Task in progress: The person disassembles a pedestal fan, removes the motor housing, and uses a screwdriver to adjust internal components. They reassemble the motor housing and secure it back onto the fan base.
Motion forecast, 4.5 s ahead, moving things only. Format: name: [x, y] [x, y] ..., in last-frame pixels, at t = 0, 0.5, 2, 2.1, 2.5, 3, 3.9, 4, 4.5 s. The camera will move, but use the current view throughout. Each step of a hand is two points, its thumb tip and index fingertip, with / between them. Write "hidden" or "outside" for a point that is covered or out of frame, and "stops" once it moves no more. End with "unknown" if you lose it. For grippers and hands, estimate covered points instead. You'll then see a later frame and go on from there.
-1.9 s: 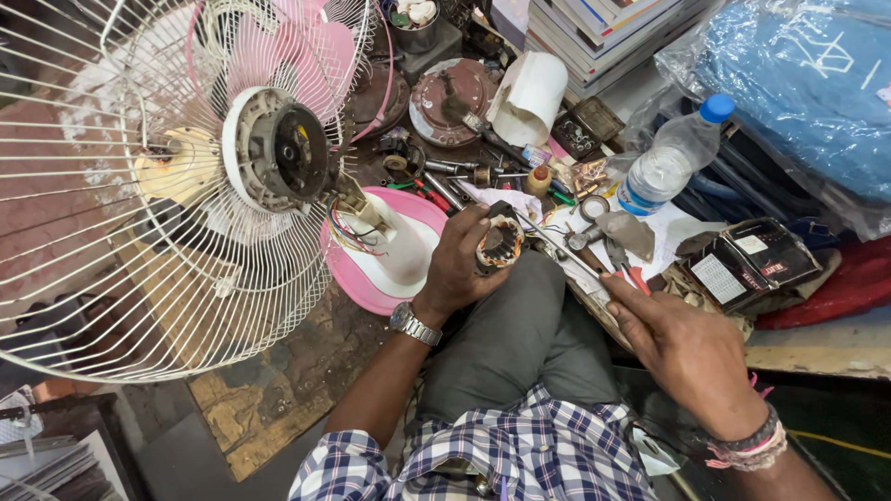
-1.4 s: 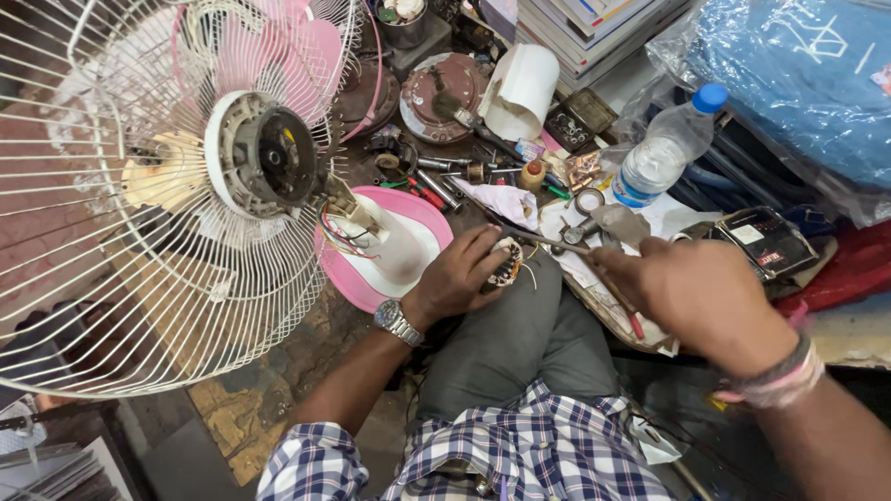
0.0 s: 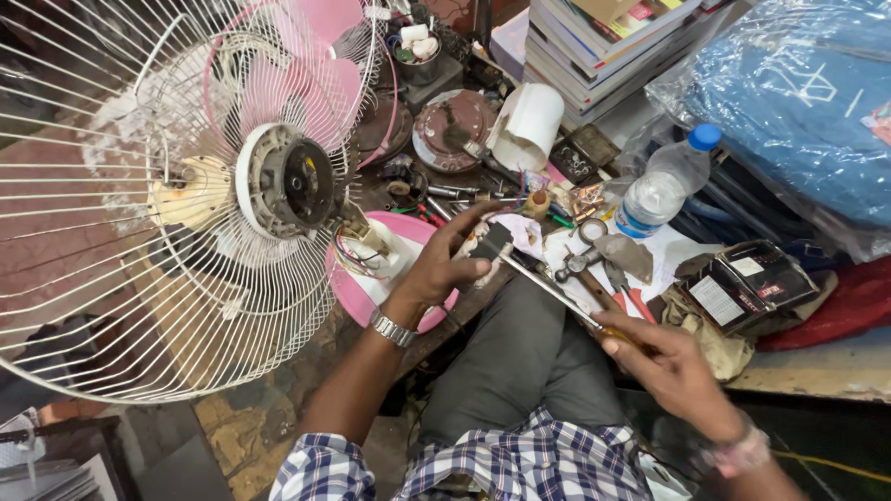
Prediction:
motor stator with coils and wires: [487, 248] [483, 248] [469, 232] [479, 240] [481, 239] [483, 234] [464, 222] [465, 224] [485, 242]
long screwdriver with amber handle: [582, 315] [578, 318] [565, 314] [565, 307] [575, 298] [550, 323] [547, 292] [545, 285] [545, 324]
left hand: [487, 272]/[497, 207] [488, 269]/[487, 204] [439, 212]/[480, 187] [457, 221]/[484, 191] [463, 222]/[483, 195] [462, 210]/[489, 203] [439, 198]/[470, 191] [437, 196]/[475, 201] [478, 225]/[494, 190]
right hand: [605, 350]/[594, 318] [599, 340]/[591, 311] [597, 359]/[591, 326] [597, 356]/[582, 319] [579, 332]/[566, 301] [592, 361]/[566, 318] [562, 319]/[555, 283] [581, 328]/[563, 288] [555, 342]/[540, 306]

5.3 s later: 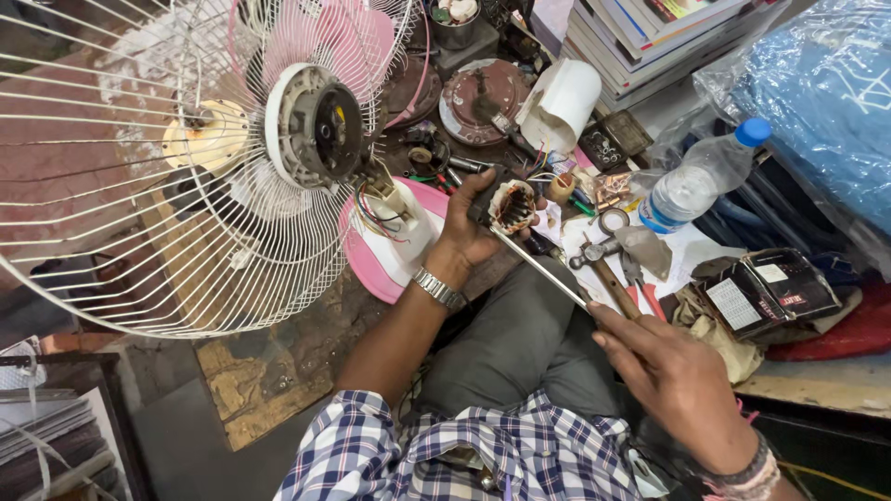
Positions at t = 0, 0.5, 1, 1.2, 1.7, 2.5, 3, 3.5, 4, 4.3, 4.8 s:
motor stator with coils and wires: [505, 203] [510, 211] [505, 239] [496, 258] [474, 323] [489, 231] [518, 228] [450, 204] [367, 146] [348, 149] [341, 152]
long screwdriver with amber handle: [576, 299] [568, 292] [568, 308] [588, 345] [516, 223] [456, 234] [391, 245] stops
left hand: [488, 169]/[528, 171] [503, 187]/[516, 162] [503, 218]/[503, 192] [484, 235]/[490, 211] [455, 300]/[487, 277] [512, 246]/[457, 178] [489, 255]/[481, 199] [462, 248]/[426, 220] [401, 260]/[395, 247] [391, 263]/[379, 248] [174, 214]/[137, 168]
right hand: [605, 349]/[599, 309] [600, 337]/[582, 298] [589, 350]/[576, 308] [617, 379]/[603, 342] [524, 243]/[528, 225] [499, 291]/[536, 226] [538, 261]/[534, 186] [453, 223]/[468, 174] [362, 184]/[376, 89] [351, 192]/[358, 91] [349, 199]/[352, 91]

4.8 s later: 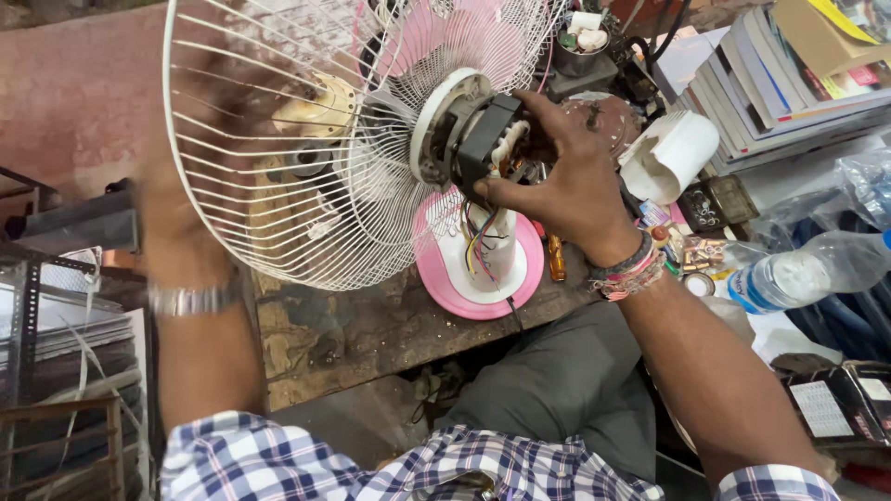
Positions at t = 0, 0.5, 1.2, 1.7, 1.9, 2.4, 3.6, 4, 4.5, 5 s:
motor stator with coils and wires: [491, 145] [501, 141] [502, 143] [498, 141] [495, 141] [493, 149] [481, 160] [467, 149] stops
fan with white wire grille and pink base: [450, 129] [454, 136] [452, 137] [451, 138] [450, 141] [451, 142] [451, 118] [456, 103] [450, 102] [456, 107]
left hand: [339, 163]/[314, 113] [418, 174]/[427, 123] [426, 158]/[436, 107] [401, 163]/[418, 101] [419, 158]/[432, 92] [369, 167]/[395, 109] [445, 177]/[438, 138] [430, 158]/[430, 119] [431, 160]/[432, 117] [435, 166]/[445, 117]
right hand: [484, 191]/[520, 91] [501, 182]/[526, 82] [504, 184]/[521, 86] [498, 189]/[518, 86] [497, 188]/[511, 82] [480, 190]/[523, 80] [444, 184]/[518, 111] [507, 142]/[508, 103] [492, 129]/[484, 92] [490, 134]/[480, 100]

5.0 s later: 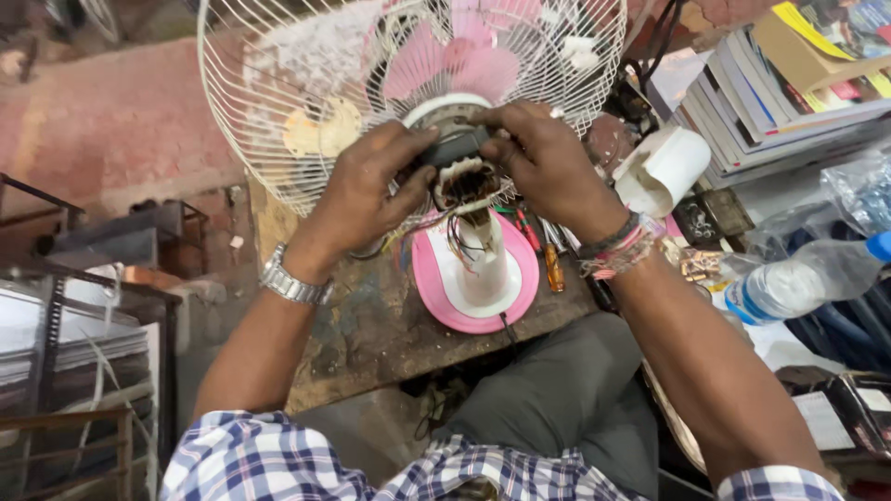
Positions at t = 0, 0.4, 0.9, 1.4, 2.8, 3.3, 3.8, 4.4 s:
metal rotor with shaft: [591, 224] [591, 224] [591, 224] [595, 210] [587, 293] [582, 254] [572, 249] [575, 247]
small oil bottle with red nozzle: [651, 243] [651, 243] [651, 243] [651, 243] [651, 243] [662, 244] [660, 226] [659, 221]
left hand: [430, 174]/[437, 128] [429, 164]/[427, 123] [431, 157]/[424, 135] [432, 165]/[426, 135] [565, 299]/[581, 276] [586, 275]/[574, 240] [589, 259]/[562, 231] [593, 259]/[567, 230]
right hand: [482, 143]/[472, 112] [552, 208]/[554, 191] [567, 317]/[568, 305] [594, 229]/[593, 217] [601, 326]/[581, 299] [639, 251]/[663, 236] [664, 235]/[660, 217] [655, 231]/[655, 216]

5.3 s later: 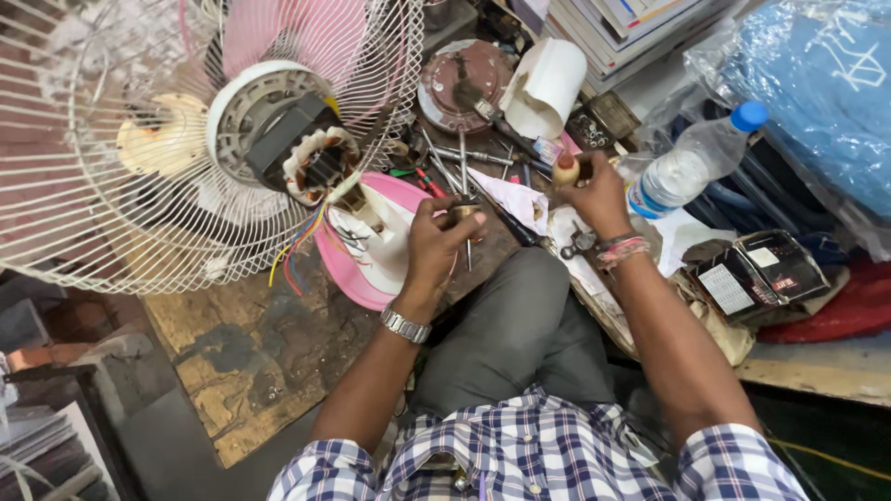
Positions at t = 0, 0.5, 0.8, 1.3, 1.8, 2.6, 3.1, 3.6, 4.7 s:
metal rotor with shaft: [466, 216] [472, 206] [486, 196] [473, 258] [378, 208] [332, 187] [333, 183] [320, 182] [316, 180]
small oil bottle with red nozzle: [567, 171] [542, 195] stops
left hand: [477, 218]/[457, 202] [481, 207]/[468, 200] [494, 200]/[471, 190] [271, 242]/[232, 211] [263, 170]/[239, 125] [260, 167]/[244, 130] [265, 168]/[245, 131] [267, 175]/[245, 140] [261, 177]/[247, 114]
right hand: [554, 190]/[574, 162] [527, 219]/[547, 192] [490, 233]/[510, 184] [470, 291]/[500, 246] [382, 237]/[395, 187] [348, 222]/[339, 167] [341, 213]/[345, 158] [325, 217]/[327, 158] [323, 213]/[328, 159]

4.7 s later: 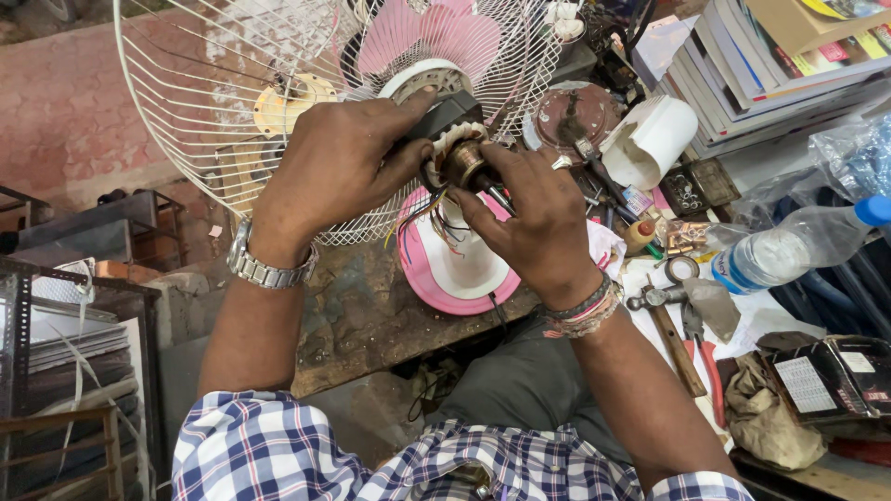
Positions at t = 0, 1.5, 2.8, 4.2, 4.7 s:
metal rotor with shaft: [466, 164] [466, 165] [456, 157] [448, 148] [454, 140]
right hand: [459, 195]/[486, 149] [492, 205]/[509, 210] [480, 198]/[502, 214] [461, 184]/[487, 194] [468, 169]/[496, 180]

